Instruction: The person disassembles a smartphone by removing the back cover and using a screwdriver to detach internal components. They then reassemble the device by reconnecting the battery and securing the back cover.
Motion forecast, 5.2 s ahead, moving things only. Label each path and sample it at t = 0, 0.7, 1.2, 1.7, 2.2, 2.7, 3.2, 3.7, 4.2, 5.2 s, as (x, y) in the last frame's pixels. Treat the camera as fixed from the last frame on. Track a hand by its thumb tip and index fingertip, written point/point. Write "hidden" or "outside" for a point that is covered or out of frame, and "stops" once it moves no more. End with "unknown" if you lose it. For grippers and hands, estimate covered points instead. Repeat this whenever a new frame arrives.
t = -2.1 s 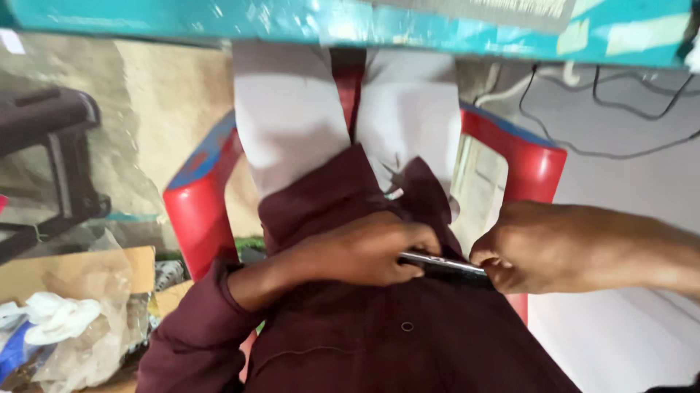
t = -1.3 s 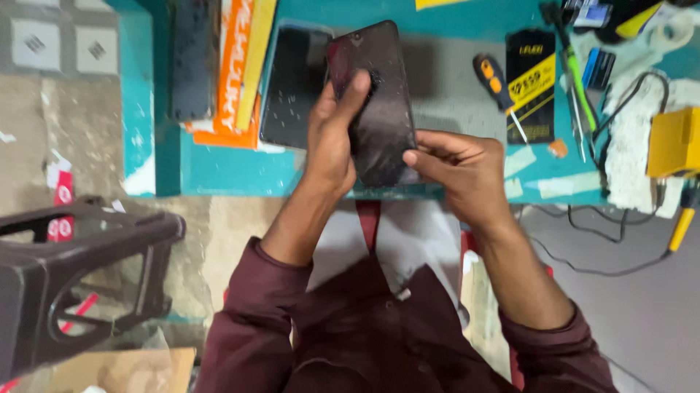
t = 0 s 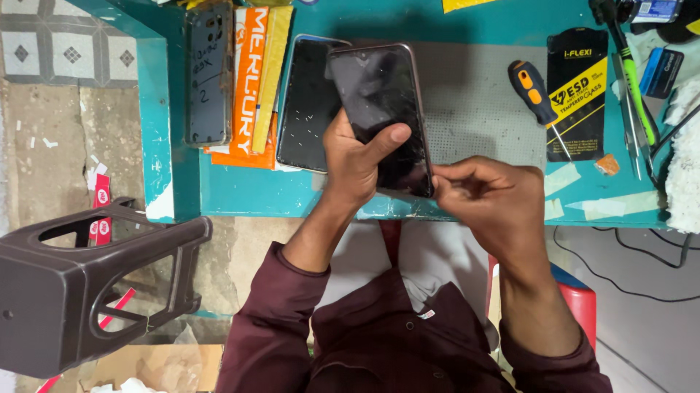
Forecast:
smartphone body with cracked screen: (385, 118) (395, 129) (397, 129) (399, 137) (399, 139) (402, 140) (404, 143) (407, 145) (408, 145) (417, 149)
left hand: (404, 128)/(392, 95) (415, 138)/(407, 113) (414, 138)/(405, 109) (417, 147)/(409, 121) (418, 151)/(410, 122) (421, 153)/(412, 125) (424, 157)/(417, 124) (427, 157)/(420, 120) (429, 158)/(421, 123) (436, 170)/(427, 139)
right hand: (434, 182)/(435, 167) (438, 159)/(439, 144) (438, 152)/(438, 136) (438, 146)/(440, 128) (442, 149)/(442, 131) (444, 143)/(444, 127) (447, 139)/(445, 113) (448, 123)/(450, 101) (454, 107)/(457, 88) (475, 105)/(470, 91)

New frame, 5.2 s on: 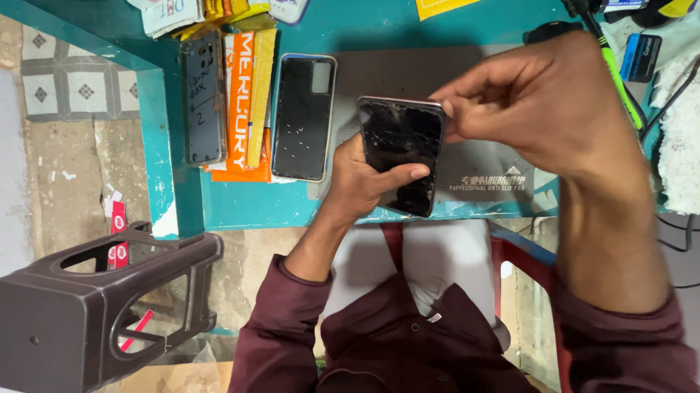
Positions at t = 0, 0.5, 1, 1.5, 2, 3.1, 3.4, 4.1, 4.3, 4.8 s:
smartphone body with cracked screen: (401, 151) (419, 158) (421, 165) (430, 174) (445, 176) (440, 121) (429, 51) (430, 73) (419, 77) (421, 76)
left hand: (423, 171)/(413, 141) (425, 186)/(418, 151) (426, 192)/(415, 156) (436, 195)/(412, 176) (449, 200)/(424, 180) (450, 148)/(427, 117) (441, 67)/(417, 60) (455, 72)/(415, 40) (435, 86)/(430, 73) (437, 91)/(418, 65)
right hand: (449, 106)/(443, 93) (476, 147)/(468, 121) (471, 153)/(470, 137) (476, 151)/(469, 142) (494, 161)/(483, 149) (490, 126)/(513, 34) (407, 149)/(452, 56) (413, 147)/(426, 67) (409, 149)/(420, 61) (407, 150)/(416, 64)

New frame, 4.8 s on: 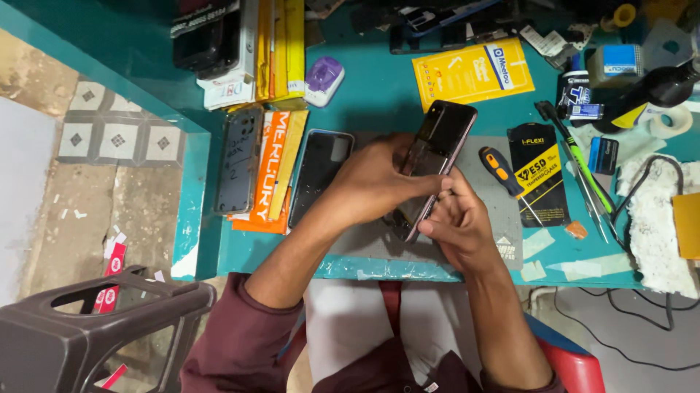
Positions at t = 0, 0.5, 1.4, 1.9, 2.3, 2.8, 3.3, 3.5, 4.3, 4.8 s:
smartphone body with cracked screen: (433, 169) (447, 167) (461, 176) (457, 176) (454, 179) (465, 192) (447, 200) (433, 210) (428, 196) (420, 188)
phone back cover frame: (433, 167) (447, 165) (461, 174) (457, 174) (455, 177) (459, 186) (427, 194) (411, 206) (420, 197) (417, 188)
small black speaker module: hidden hidden hidden hidden hidden hidden (440, 260) (435, 265) (468, 238) (465, 231)
left hand: (447, 184)/(430, 160) (451, 193)/(414, 123) (466, 210)/(425, 136) (468, 210)/(427, 138) (469, 211)/(429, 140) (471, 213)/(432, 150) (436, 205)/(411, 168) (422, 213)/(407, 186) (389, 205)/(396, 205) (375, 201)/(394, 201)
right hand: (419, 227)/(427, 156) (426, 234)/(447, 151) (446, 252)/(444, 178) (439, 249)/(445, 172) (442, 251)/(444, 167) (460, 257)/(445, 199) (472, 253)/(441, 187) (457, 242)/(429, 195) (449, 181)/(442, 184) (423, 244)/(451, 157)

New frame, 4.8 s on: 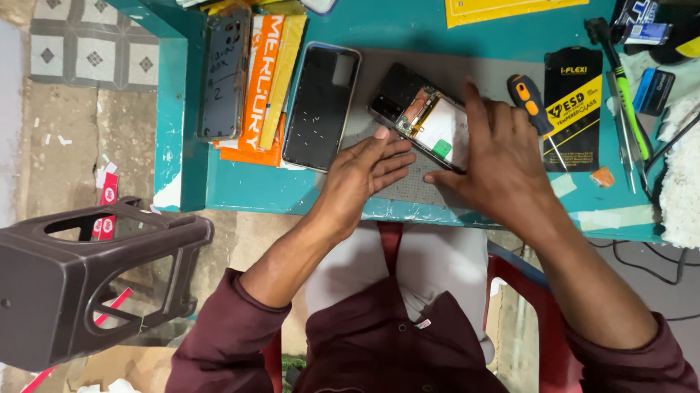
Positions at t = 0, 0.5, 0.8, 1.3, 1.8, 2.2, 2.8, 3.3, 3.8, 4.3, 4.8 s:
smartphone body with cracked screen: (429, 122) (426, 125) (440, 135) stops
phone back cover frame: (427, 122) (424, 126) (429, 132) (429, 132) (429, 132) (430, 132) (437, 98) (408, 16) (420, 27) (337, 83) (314, 131)
left hand: (379, 132)/(399, 135) (389, 152)/(382, 135) (391, 158)/(395, 86) (384, 138)/(411, 75) (386, 136)/(412, 72) (383, 134)/(409, 74) (386, 124)/(389, 46) (389, 69)/(351, 1) (403, 71)/(375, 1) (304, 109)/(280, 68) (308, 124)/(257, 132)
right hand: (428, 185)/(472, 83) (437, 175)/(490, 92) (434, 176)/(464, 107) (416, 161)/(422, 125) (410, 160)/(419, 128) (415, 158)/(423, 125) (512, 153)/(549, 79) (435, 176)/(483, 105) (439, 179)/(493, 112) (423, 176)/(486, 119) (323, 125)/(325, 111)

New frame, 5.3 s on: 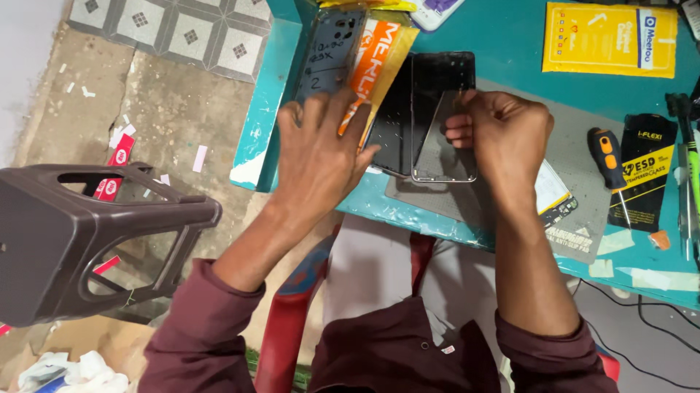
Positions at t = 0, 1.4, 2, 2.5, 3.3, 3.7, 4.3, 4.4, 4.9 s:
small black speaker module: (559, 211) (559, 211) (559, 211) (562, 230) (584, 214) stops
black and orange screwdriver: (611, 170) (611, 170) (611, 170) (611, 170) (611, 170) (611, 170) (611, 170) (627, 178) (648, 172)
left hand: (371, 150)/(364, 105) (498, 215)/(511, 180) (504, 212)/(507, 172) (503, 209)/(507, 171) (540, 235)/(540, 194) (608, 258)/(630, 236) (601, 210)/(623, 199) (572, 225)/(595, 214) (532, 237)/(539, 207)
right hand: (472, 92)/(460, 103) (508, 210)/(600, 140) (538, 248)/(589, 202) (574, 240)/(596, 228) (622, 237)/(622, 228) outside (694, 198)/outside (676, 197)/(692, 187) (642, 197)/(670, 188)

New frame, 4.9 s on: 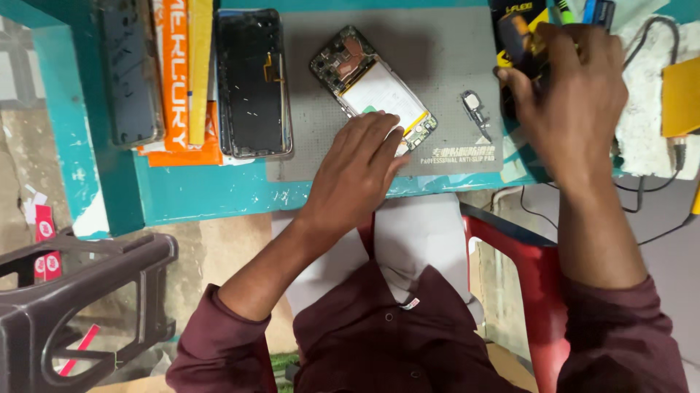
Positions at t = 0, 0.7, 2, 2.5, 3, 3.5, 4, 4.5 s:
black and orange screwdriver: (521, 46) (537, 60) stops
metal tweezers: hidden (560, 85) (558, 175) (478, 202) (477, 198) (463, 206) stops
left hand: (407, 167)/(397, 133) (395, 161)/(387, 128) (394, 159)/(379, 135) (393, 158)/(380, 134) (393, 158)/(379, 135) (389, 157)/(381, 136) (386, 161)/(382, 142) (387, 163)/(381, 143)
right hand: (504, 79)/(525, 58) (570, 88)/(569, 75) (531, 177)/(542, 167) (457, 189)/(467, 187) (452, 185)/(457, 181) (443, 192)/(443, 188) (438, 188)/(437, 180) (439, 186)/(438, 180)

